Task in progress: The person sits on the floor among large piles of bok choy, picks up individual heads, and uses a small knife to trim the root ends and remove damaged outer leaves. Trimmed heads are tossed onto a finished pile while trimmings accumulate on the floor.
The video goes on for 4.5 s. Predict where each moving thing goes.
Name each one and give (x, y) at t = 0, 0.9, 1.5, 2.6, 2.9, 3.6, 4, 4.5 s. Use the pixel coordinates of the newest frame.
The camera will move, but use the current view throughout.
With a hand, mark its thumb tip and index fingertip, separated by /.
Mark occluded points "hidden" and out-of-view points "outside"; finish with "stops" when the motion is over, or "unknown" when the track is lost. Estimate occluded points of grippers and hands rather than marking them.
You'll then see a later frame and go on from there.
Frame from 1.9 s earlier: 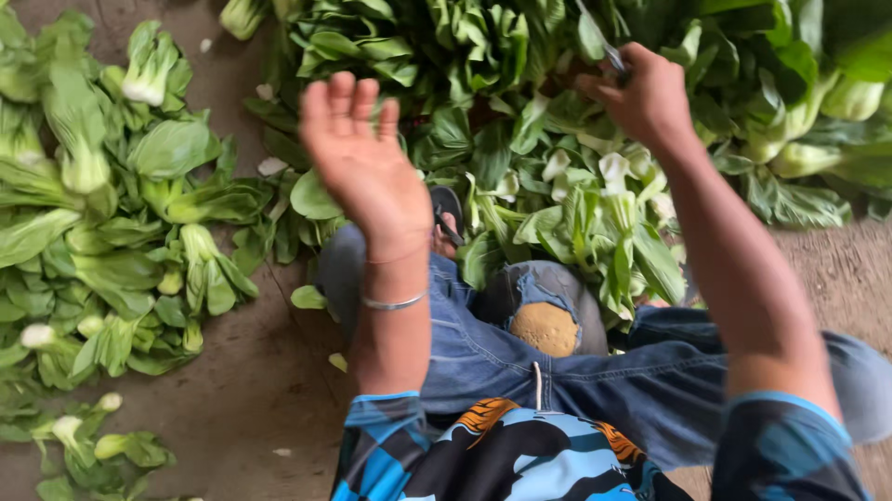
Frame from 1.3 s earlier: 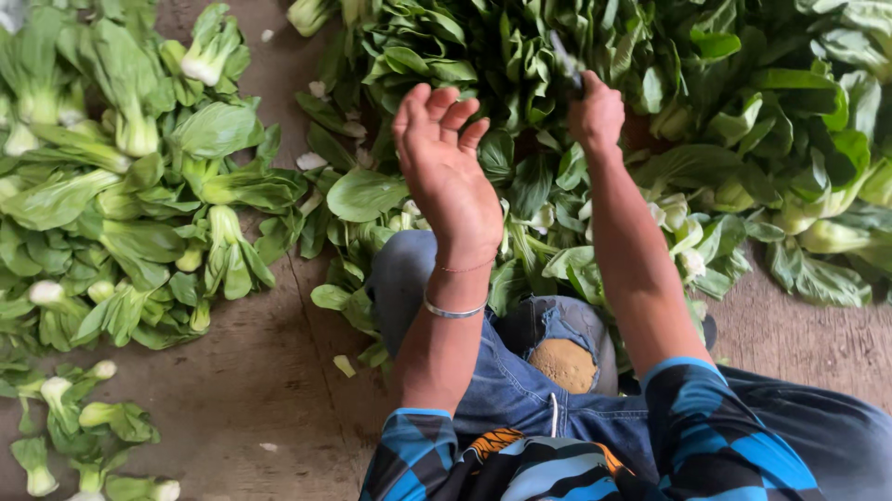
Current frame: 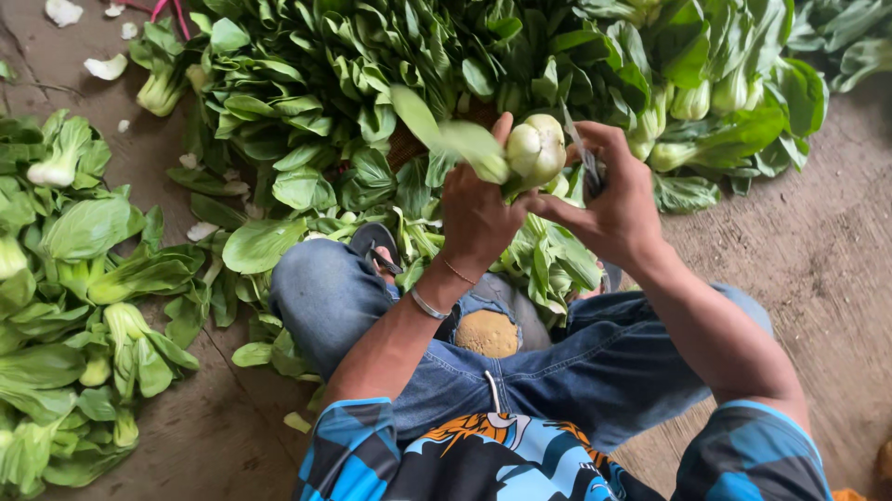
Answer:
small black-handled knife: (583, 150) (614, 209) (570, 230) (580, 225) (569, 212) (573, 197) (591, 203) (573, 172)
loose-stalked bok choy head: (534, 153) (505, 201) (525, 213) (492, 241) (508, 242) (524, 255) (526, 258) (526, 218)
left hand: (539, 193)/(505, 117) (500, 233)/(507, 165) (520, 235)/(536, 205) (479, 288)/(498, 251) (506, 208)/(528, 205) (535, 255)/(541, 218) (510, 238)/(536, 225) (545, 211)/(526, 199)
right hand: (540, 203)/(585, 132) (608, 244)/(581, 202) (588, 247)/(610, 218) (592, 237)/(602, 222) (536, 256)/(554, 199) (550, 260)/(555, 219) (569, 260)/(562, 226) (557, 212)/(571, 178)

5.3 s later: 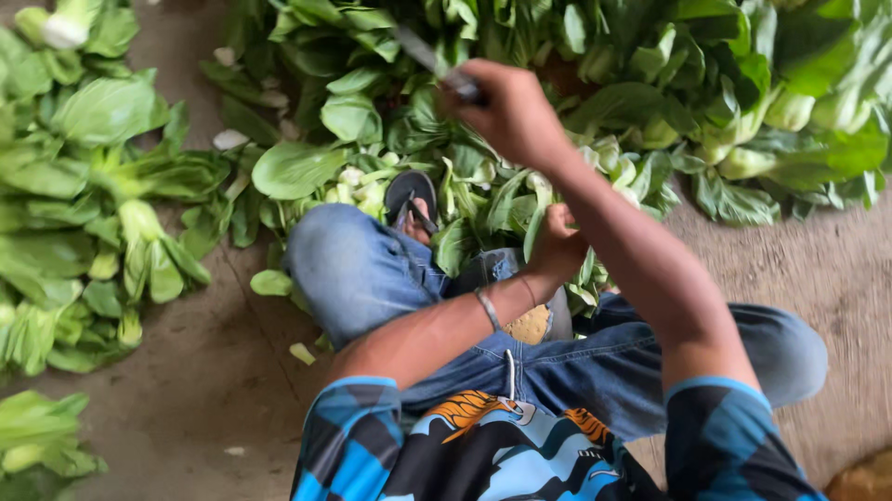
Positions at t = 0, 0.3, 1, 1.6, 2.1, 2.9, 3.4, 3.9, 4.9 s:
small black-handled knife: (440, 68) (715, 19) (844, 96) (706, 162) (694, 166) (733, 116) (681, 134) (632, 177) (732, 179)
large bok choy head: (732, 118) (732, 118) (732, 118) (732, 118) (728, 97) (638, 147) (552, 199) (562, 207) (552, 216)
left hand: (604, 222)/(573, 202) (625, 223)/(600, 196) (641, 233)/(625, 211) (628, 225)/(614, 213) (613, 205)/(602, 195) (659, 211)/(621, 87) (548, 186)/(546, 146) (574, 245)/(572, 131) (535, 224)/(568, 112)
right hand: (461, 105)/(455, 86) (664, 45)/(724, 7) (830, 95)/(855, 68) (791, 87)/(731, 96) (771, 95)/(728, 109) (655, 184)/(760, 82) (626, 183)/(646, 133) (592, 220)/(618, 160) (682, 230)/(721, 170)

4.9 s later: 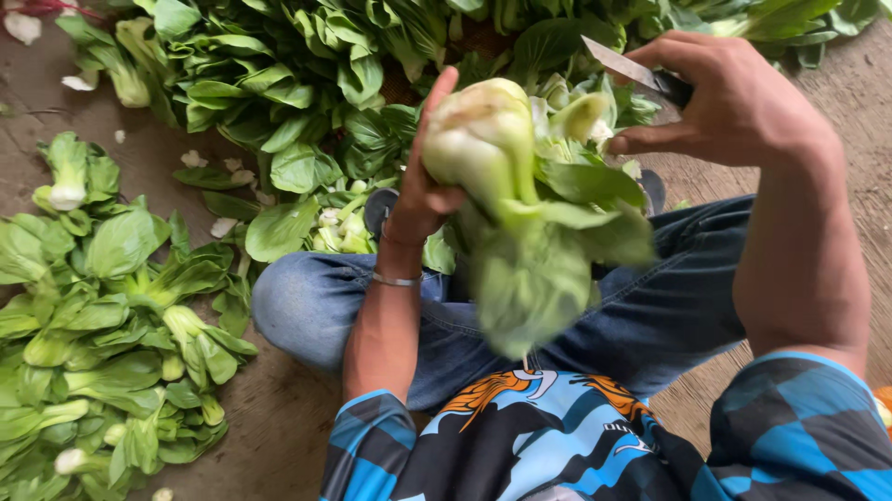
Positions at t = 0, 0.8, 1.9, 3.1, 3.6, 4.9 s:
small black-handled knife: (644, 77) (587, 108) (597, 141) (615, 97) (579, 164) (545, 188)
large bok choy head: (499, 181) (514, 178) (476, 126) (434, 176) (473, 162) (485, 168)
left hand: (459, 199)/(462, 84) (501, 202)/(488, 97) (498, 147)/(456, 100) (368, 162)/(445, 102) (467, 194)/(461, 111) (530, 210)/(465, 128)
right hand: (619, 144)/(631, 72) (544, 183)/(544, 107) (541, 192)/(558, 170) (632, 129)/(644, 84) (599, 177)/(617, 148) (561, 204)/(573, 185)

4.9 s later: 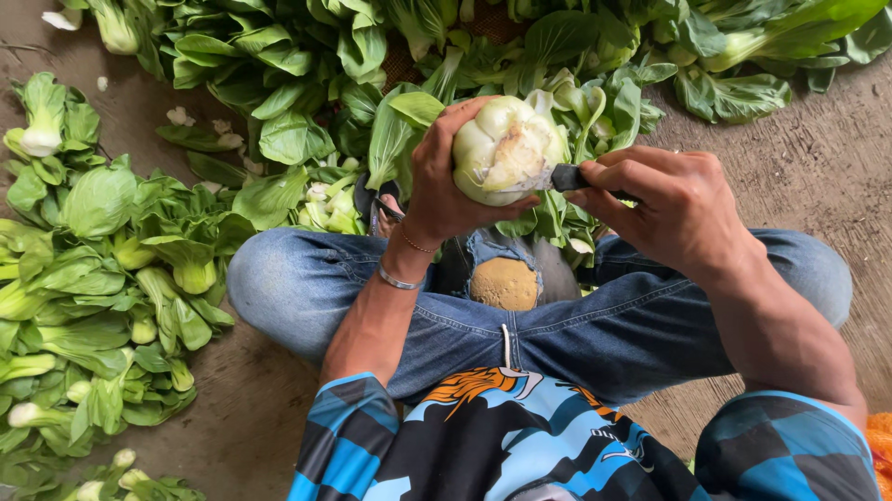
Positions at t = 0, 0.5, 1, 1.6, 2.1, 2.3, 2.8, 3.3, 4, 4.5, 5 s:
small black-handled knife: (560, 178) (576, 150) (654, 118) (503, 169) (514, 150) (535, 139) (691, 31) (692, 59) (670, 123) (598, 40) (583, 44)
large bok choy head: (499, 150) (493, 139) (472, 147) (432, 114) (452, 128) (467, 139) (422, 134) (485, 143) (186, 290) (159, 336) hidden
left hand: (540, 200)/(483, 105) (531, 153)/(447, 108) (525, 194)/(434, 100) (482, 127)/(386, 109) (492, 156)/(401, 110) (508, 172)/(423, 117) (485, 161)/(363, 119) (537, 177)/(443, 100) (100, 349)/(117, 322) (118, 418)/(114, 382) (203, 294)/(178, 238)
right hand: (576, 197)/(591, 178) (560, 164)/(583, 153) (673, 137)/(698, 127) (526, 197)/(543, 176) (527, 165)/(553, 148) (550, 159)/(575, 142) (701, 67)/(726, 54) (625, 69)/(665, 38) (660, 44)/(663, 28) (557, 56)/(562, 38) (548, 54)/(555, 53)

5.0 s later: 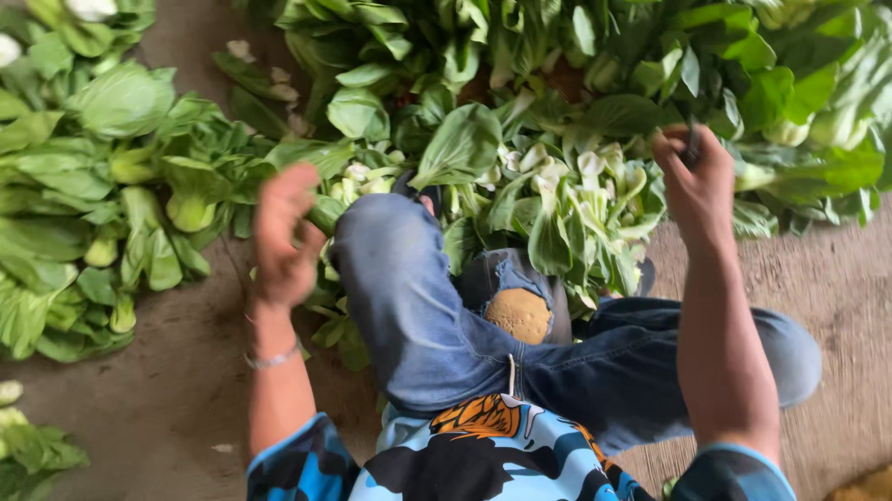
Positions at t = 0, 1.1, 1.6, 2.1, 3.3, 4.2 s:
small black-handled knife: (691, 142) hidden hidden hidden (645, 202) (766, 167)
slender bok choy head: hidden hidden hidden hidden (637, 134) (622, 167)
left hand: (316, 234)/(295, 173) outside outside (596, 5)/outside (636, 167)/(632, 93) (642, 201)/(626, 122)

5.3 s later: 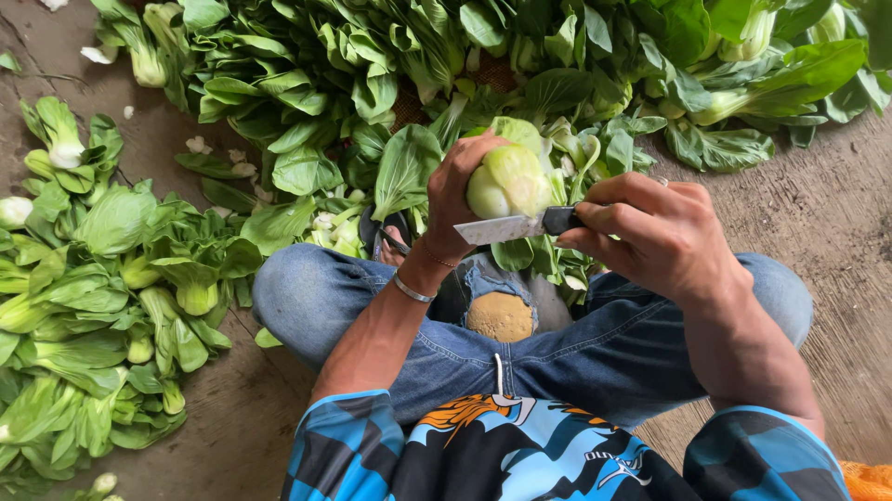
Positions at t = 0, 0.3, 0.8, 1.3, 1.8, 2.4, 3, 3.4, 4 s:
small black-handled knife: (537, 224) (535, 230) (551, 230) (570, 225) (593, 211) (612, 172) (688, 108) (625, 125) (589, 123)
slender bok choy head: (510, 180) (509, 189) (503, 208) (513, 232) (516, 233) (532, 203) (426, 136) (321, 302) (109, 341)
left hand: (538, 205)/(498, 141) (537, 212)/(500, 152) (528, 213)/(503, 169) (529, 223)/(511, 191) (541, 250)/(519, 172) (538, 239)/(530, 163) (396, 83)/(368, 58) (278, 303)/(295, 287) outside
right hand: (562, 239)/(589, 216) (564, 244)/(589, 221) (571, 246)/(597, 224) (580, 239)/(608, 214) (628, 217)/(628, 211) (571, 231)/(569, 183) (650, 118)/(648, 85) (590, 102)/(587, 70) (548, 99)/(544, 69)

